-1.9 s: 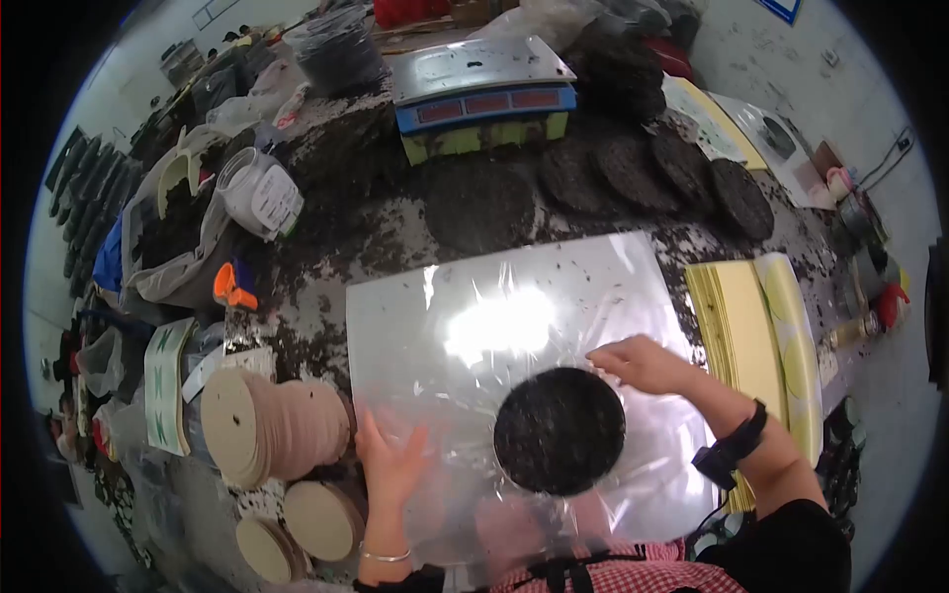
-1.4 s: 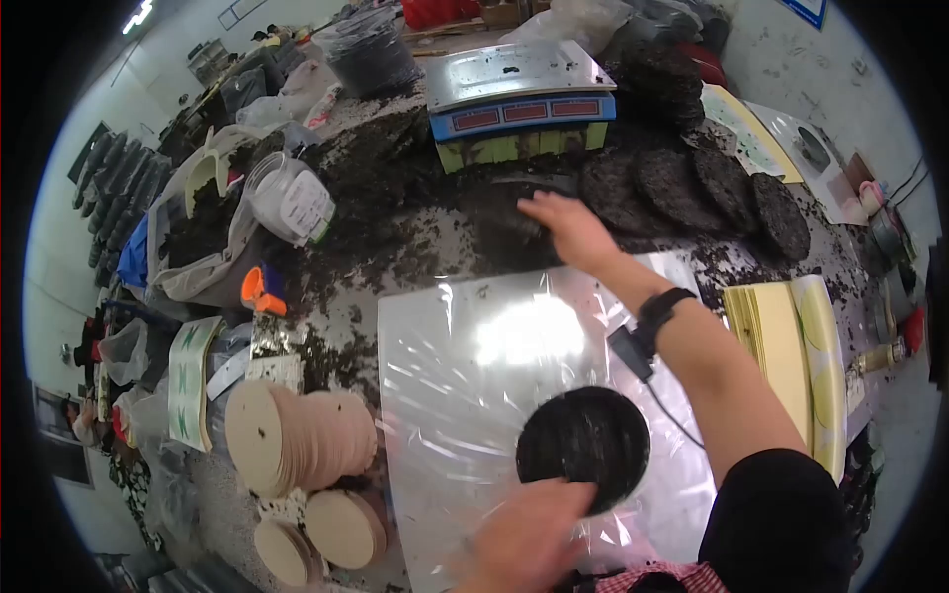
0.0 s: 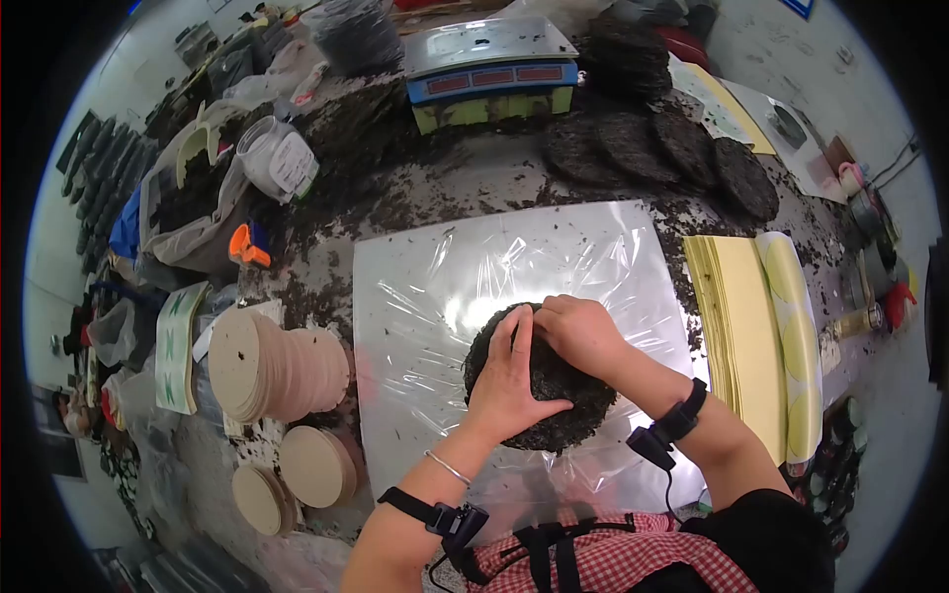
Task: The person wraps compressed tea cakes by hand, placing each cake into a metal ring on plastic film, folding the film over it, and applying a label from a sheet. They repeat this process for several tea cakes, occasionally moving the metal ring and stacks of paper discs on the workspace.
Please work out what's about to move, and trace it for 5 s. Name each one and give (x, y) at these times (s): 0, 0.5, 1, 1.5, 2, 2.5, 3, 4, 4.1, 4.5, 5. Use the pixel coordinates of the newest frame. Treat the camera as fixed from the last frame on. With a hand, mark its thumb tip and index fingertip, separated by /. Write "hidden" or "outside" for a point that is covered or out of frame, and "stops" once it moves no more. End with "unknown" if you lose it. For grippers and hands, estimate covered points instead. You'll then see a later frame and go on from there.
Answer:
dark round tea cake: (540, 378) (538, 377) (537, 374) (527, 372) (512, 360) (530, 383) (548, 379) (542, 376) stops
left hand: (564, 402)/(525, 307) (560, 399)/(509, 301) (561, 401)/(510, 304) (561, 398)/(525, 306) (573, 405)/(548, 322) (557, 395)/(544, 323) (527, 397)/(531, 347) (564, 412)/(562, 353) (562, 412)/(562, 352) (554, 389)/(532, 342) (585, 404)/(585, 342)
right hand: (545, 329)/(544, 323) (546, 334)/(543, 323) (543, 338)/(549, 326) (583, 378)/(580, 377) (258, 128)/(253, 116) (550, 447)/(543, 401) (557, 441)/(556, 410) (545, 322)/(539, 315) (544, 326)/(537, 316) (533, 333)/(529, 324) (659, 380)/(677, 345)

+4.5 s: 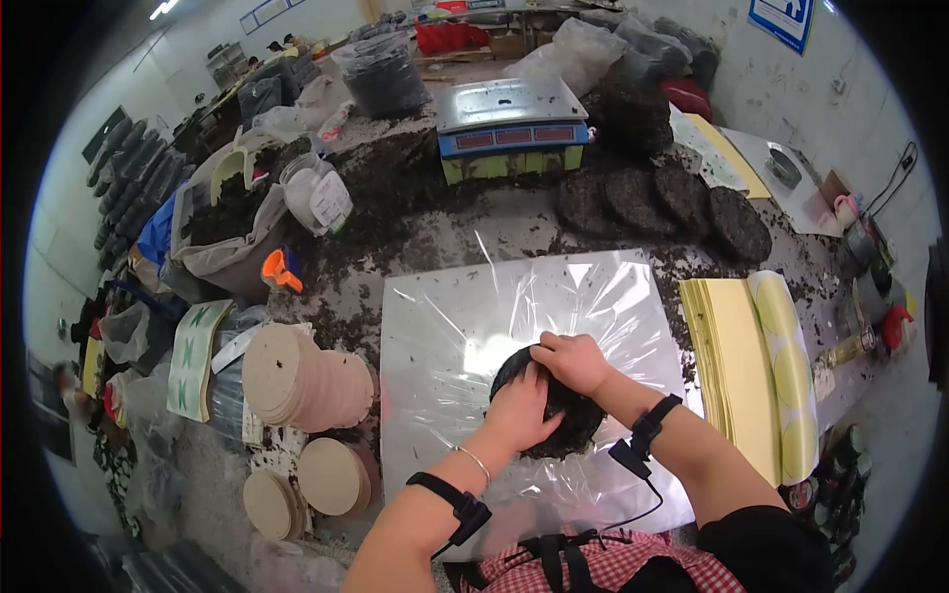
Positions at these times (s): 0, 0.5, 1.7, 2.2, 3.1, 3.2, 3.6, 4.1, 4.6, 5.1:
dark round tea cake: (547, 402) (551, 398) (552, 412) (552, 412) (562, 416) (562, 418) (570, 424) (563, 420) (565, 421) (575, 423)
clear plastic film sheet: (537, 393) (537, 393) (546, 365) (545, 391) (544, 425) (533, 419) (516, 400) (509, 397) (510, 402) (525, 408)
yellow-backed label sheet: (741, 378) (741, 378) (741, 378) (741, 378) (741, 378) (741, 378) (741, 378) (753, 402) (802, 384) (781, 365)
left hand: (560, 413)/(541, 372) (587, 427)/(588, 372) (562, 432)/(547, 416) (559, 410)/(549, 394) (551, 436)/(564, 396) (557, 434)/(565, 388) (558, 429)/(575, 390) (556, 425)/(570, 389) (558, 426)/(572, 390) (570, 431)/(584, 399)
right hand: (543, 363)/(539, 355) (652, 402)/(668, 371) (562, 477)/(568, 446) (562, 413)/(566, 366) (558, 420)/(559, 391) (563, 429)/(563, 400) (577, 446)/(576, 435) (768, 483)/(775, 472) (754, 481)/(758, 474) (806, 458)/(806, 451)

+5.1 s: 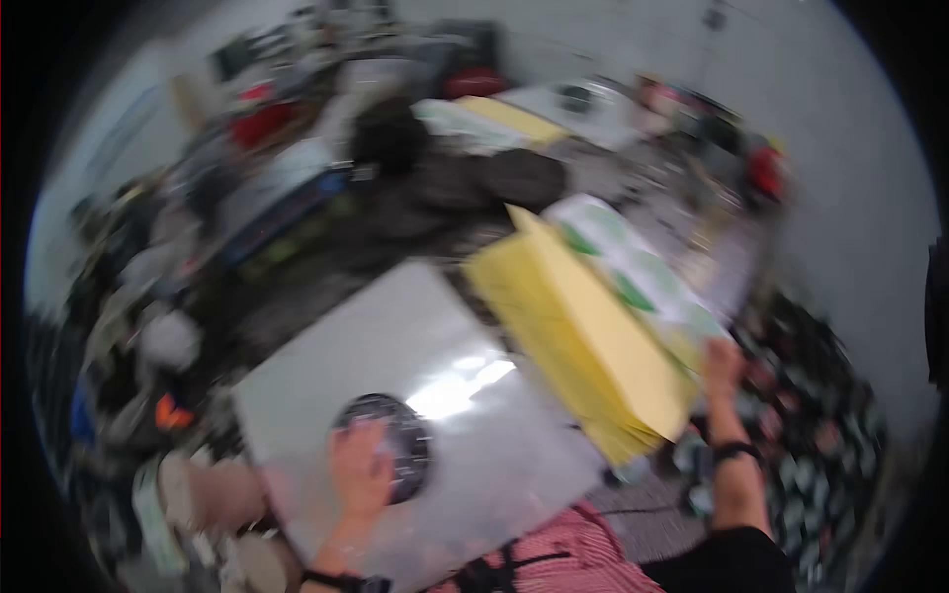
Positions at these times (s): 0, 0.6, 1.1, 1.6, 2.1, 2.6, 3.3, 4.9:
metal ring mold: (383, 448) (383, 448) (383, 448) (383, 448) (393, 485) (499, 511) (662, 558) (375, 429)
dark round tea cake: (381, 448) (361, 447) (353, 446) (367, 485) (367, 499) (330, 493) hidden hidden
clear plastic film sheet: (381, 448) (366, 447) (361, 448) (375, 483) (374, 496) (337, 490) hidden hidden
round green and white label: (691, 335) (370, 435) (339, 443) (359, 487) (356, 502) (321, 497) hidden hidden
left hand: (388, 456)/(383, 423) (402, 464)/(387, 429) (389, 469)/(372, 434) (405, 550)/(392, 518) (325, 505)/(330, 489) outside/(480, 545) (554, 463)/(538, 442) (358, 587)/(312, 571)
right hand: (718, 349)/(716, 343) (433, 475)/(418, 418) (365, 457)/(348, 410) (363, 489)/(336, 458) (368, 532)/(335, 500) (364, 495)/(346, 471) (725, 502)/(707, 551) (546, 440)/(545, 397)

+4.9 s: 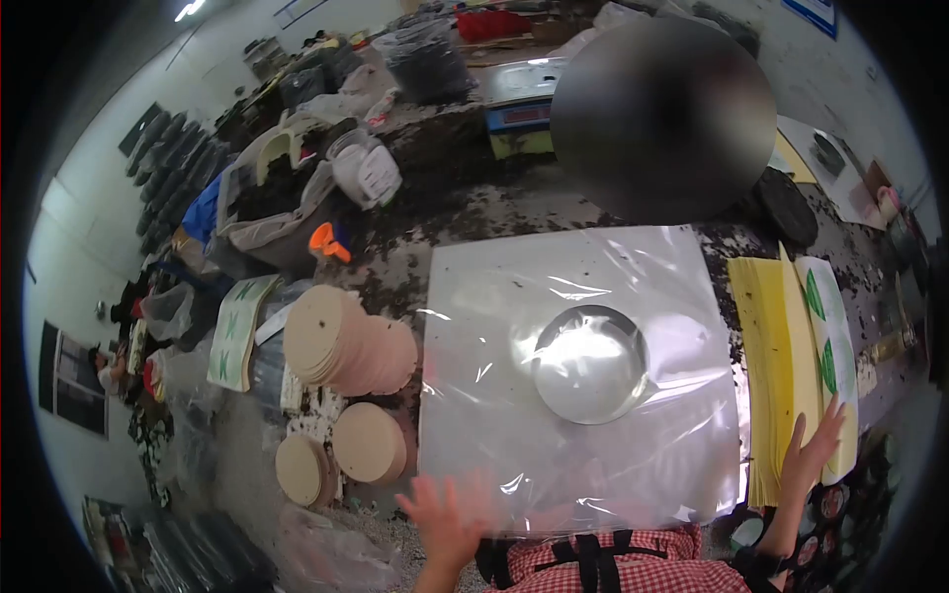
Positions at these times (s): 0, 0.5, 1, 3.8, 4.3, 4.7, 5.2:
dark round tea cake: hidden hidden hidden (770, 215) (767, 209) (763, 202) (756, 190)
dark round tea cake: (787, 208) (787, 213) (787, 218) hidden (693, 183) stops

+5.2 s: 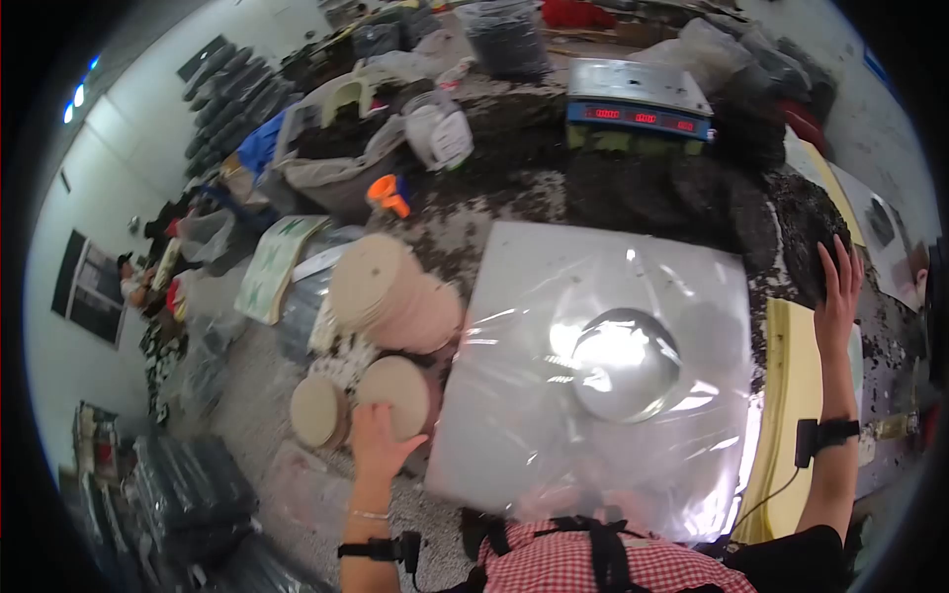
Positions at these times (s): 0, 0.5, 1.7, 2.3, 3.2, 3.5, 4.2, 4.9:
clear plastic film sheet: (601, 374) (601, 374) (601, 374) (601, 374) (601, 374) (601, 374) (601, 374) (617, 361)
dark round tea cake: (810, 240) (731, 304) (620, 372) (629, 361) hidden hidden hidden hidden
dark round tea cake: hidden (808, 269) (808, 269) (807, 260) (619, 361) (622, 367) (627, 361) (630, 353)
left hand: (417, 436)/(390, 409) (381, 441)/(371, 420) (601, 405)/(609, 326) (631, 373)/(648, 331) (648, 388)/(670, 341) (643, 391)/(658, 344) (635, 403)/(666, 352) (629, 395)/(652, 346)
right hand: (835, 285)/(824, 244) (770, 356)/(751, 319) (628, 403)/(628, 344) (787, 270)/(811, 242) (647, 427)/(641, 399) (628, 417)/(639, 409) (673, 382)/(675, 359) (684, 551)/(667, 568)

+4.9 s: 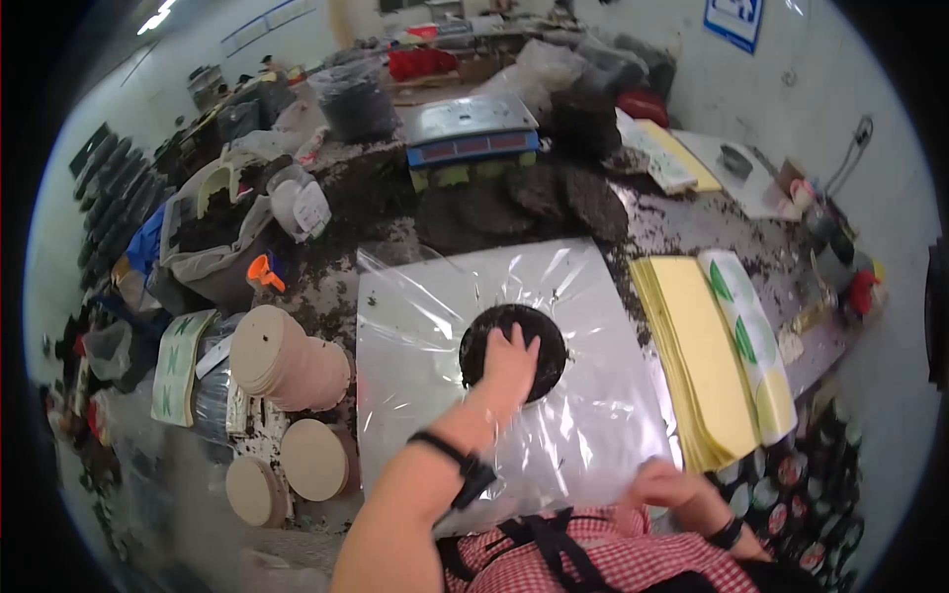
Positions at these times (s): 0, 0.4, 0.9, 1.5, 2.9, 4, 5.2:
metal ring mold: (513, 354) (513, 354) (513, 354) (513, 354) (513, 354) (513, 354) (635, 411)
clear plastic film sheet: (512, 371) (500, 344) (501, 343) (510, 368) (495, 373) (518, 387) (528, 385)
round green and white label: (752, 337) (752, 337) (752, 337) (752, 337) (752, 337) (520, 356) (530, 378)
dark round tea cake: (513, 353) (517, 356) (517, 356) (517, 343) (541, 352) (520, 348) (531, 374)
left hand: (524, 387)/(528, 338) (521, 502)/(500, 473) (523, 368)/(513, 355) (517, 399)/(508, 356) (525, 371)/(528, 333) (544, 384)/(545, 358) (569, 376)/(557, 343)
right hand: (631, 492)/(625, 513) (516, 405)/(514, 360) (578, 374)/(604, 350) (523, 353)/(511, 333) (594, 377)/(590, 360) (533, 406)/(542, 351) (530, 420)/(508, 392)

